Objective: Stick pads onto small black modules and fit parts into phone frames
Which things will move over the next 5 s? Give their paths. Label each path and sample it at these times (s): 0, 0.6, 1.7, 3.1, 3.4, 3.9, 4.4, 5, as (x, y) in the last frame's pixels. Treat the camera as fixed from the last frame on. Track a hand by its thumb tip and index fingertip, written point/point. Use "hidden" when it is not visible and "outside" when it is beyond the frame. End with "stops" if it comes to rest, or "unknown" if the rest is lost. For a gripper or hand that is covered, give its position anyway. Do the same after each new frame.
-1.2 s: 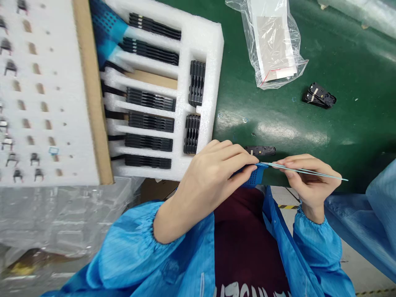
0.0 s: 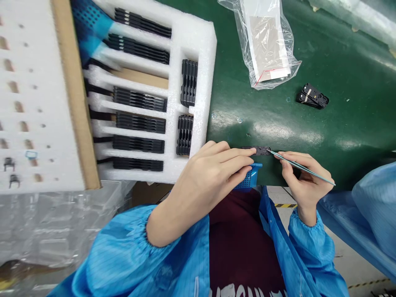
teal tweezers: (301, 167) (277, 147) (321, 99) (272, 132) (299, 125) (294, 125) (290, 125) (298, 122)
blue sheet of adhesive pads: (249, 177) (245, 176) (251, 136) (248, 119) stops
small stack of black modules: (312, 97) (312, 97) (311, 104) (91, 30) (133, 55) (132, 63) (138, 62) (127, 59)
small black module: (257, 151) (253, 148) (311, 99) hidden hidden hidden hidden hidden
left hand: (249, 164)/(253, 164) (246, 165)/(249, 162) (263, 100)/(265, 97) (111, 48)/(117, 5) (136, 60)/(144, 34) (135, 71)/(144, 52) (134, 68)/(144, 52) (118, 67)/(135, 50)
right hand: (282, 161)/(282, 158) (273, 150)/(268, 141) (303, 108)/(306, 95) (251, 119)/(257, 96) (285, 111)/(289, 97) unknown

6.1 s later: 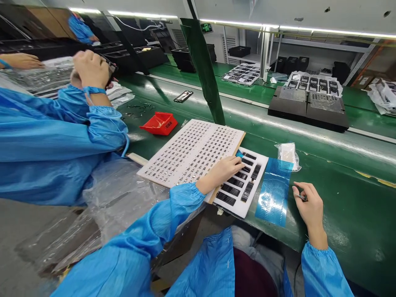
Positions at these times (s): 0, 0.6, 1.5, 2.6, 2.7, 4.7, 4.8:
teal tweezers: (300, 196) (300, 196) (301, 197) (343, 206) (341, 208) hidden (336, 204)
left hand: (239, 167)/(243, 169) (243, 177)/(249, 174) (248, 167)/(250, 160) (307, 207)/(303, 207) (306, 209)/(303, 208) (277, 193)/(276, 183) (276, 195)/(275, 185)
right hand: (295, 188)/(294, 185) (295, 188)/(294, 185) (295, 188)/(295, 186) (342, 201)/(334, 197) (341, 201)/(332, 198) unknown

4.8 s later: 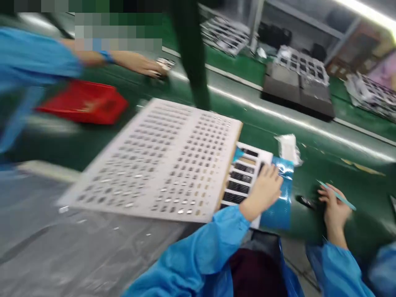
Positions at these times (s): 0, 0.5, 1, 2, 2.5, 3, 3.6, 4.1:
teal tweezers: (337, 196) (333, 196) (334, 199) (324, 215) (322, 224) (321, 225) (321, 225) (339, 223)
blue sheet of adhesive pads: (280, 196) (280, 196) (287, 210) (290, 220) (291, 223) (291, 222) (291, 222) (308, 220)
left hand: (281, 192)/(279, 181) (277, 181)/(280, 162) (278, 196)/(279, 192) (292, 208)/(293, 207) (291, 212)/(293, 214) (292, 211)/(293, 215) (293, 211)/(294, 216) (306, 213)/(308, 217)
right hand: (328, 188)/(327, 188) (324, 190)/(322, 188) (324, 191)/(323, 189) (317, 215)/(314, 209) (304, 223)/(309, 215) (303, 224)/(308, 215) (304, 224)/(309, 217) (324, 214)/(327, 212)

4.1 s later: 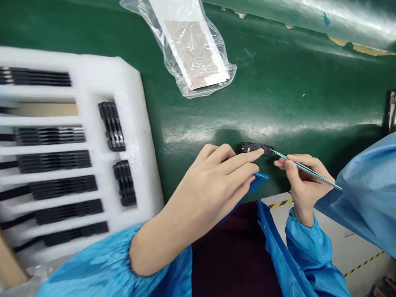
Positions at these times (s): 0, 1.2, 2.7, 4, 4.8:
teal tweezers: (306, 170) (339, 193) (264, 169) (261, 183) (261, 183)
blue sheet of adhesive pads: (251, 186) (242, 191) (214, 200) stops
small black module: (257, 149) (256, 148) (245, 136) stops
left hand: (250, 172)/(255, 175) (248, 166)/(252, 168) (211, 180)/(221, 176) (210, 177)/(216, 177) (210, 176)/(216, 178)
right hand: (285, 159)/(288, 156) (317, 161)/(305, 147) (255, 173)/(249, 168) (235, 184)/(232, 178) (237, 184)/(233, 181)

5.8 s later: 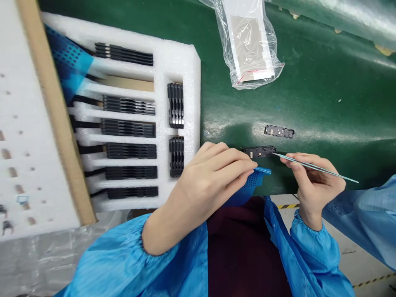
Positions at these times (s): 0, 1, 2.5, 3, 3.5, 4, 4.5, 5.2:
teal tweezers: (316, 167) (310, 167) (310, 170) (310, 169) (311, 169) (311, 169) (311, 170) (320, 150)
blue sheet of adhesive pads: (249, 185) (247, 188) (249, 187) (249, 188) (243, 197) stops
left hand: (248, 167)/(255, 170) (249, 168)/(256, 170) (252, 168)/(258, 166) (253, 167)/(260, 165) (253, 167)/(260, 166) (253, 167)/(261, 166) (252, 166)/(262, 166) (255, 161)/(260, 160)
right hand: (287, 162)/(293, 160) (286, 160)/(289, 157) (286, 162)/(290, 158) (287, 161)/(289, 157) (288, 160)/(290, 157) (288, 161)/(289, 158) (288, 161)/(289, 159) (306, 154)/(294, 154)

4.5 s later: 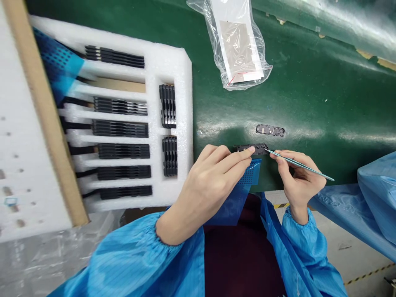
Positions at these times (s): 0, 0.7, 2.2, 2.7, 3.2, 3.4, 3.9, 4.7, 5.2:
teal tweezers: (300, 165) (307, 147) (304, 159) (287, 169) (284, 177) (284, 177) (284, 179) (299, 159) (298, 163)
blue sheet of adhesive pads: (236, 193) (237, 194) (236, 185) (235, 185) (232, 184) (229, 190) (228, 192) (236, 189) (235, 189)
small black module: (251, 149) (253, 148) (271, 130) stops
left hand: (244, 164)/(254, 163) (247, 159)/(252, 158) (241, 167)/(242, 166) (234, 166)/(241, 161) (236, 167)/(238, 166) (236, 166)/(238, 166) (235, 165)/(238, 168) (243, 165)/(252, 166) (243, 166)/(250, 166)
right hand: (279, 158)/(280, 155) (295, 151)/(283, 151) (308, 154)/(283, 156) (264, 173)/(268, 162) (253, 176)/(256, 166) (252, 176)/(256, 166) (253, 177)/(254, 168) (275, 153)/(276, 150) (276, 157)/(279, 152)

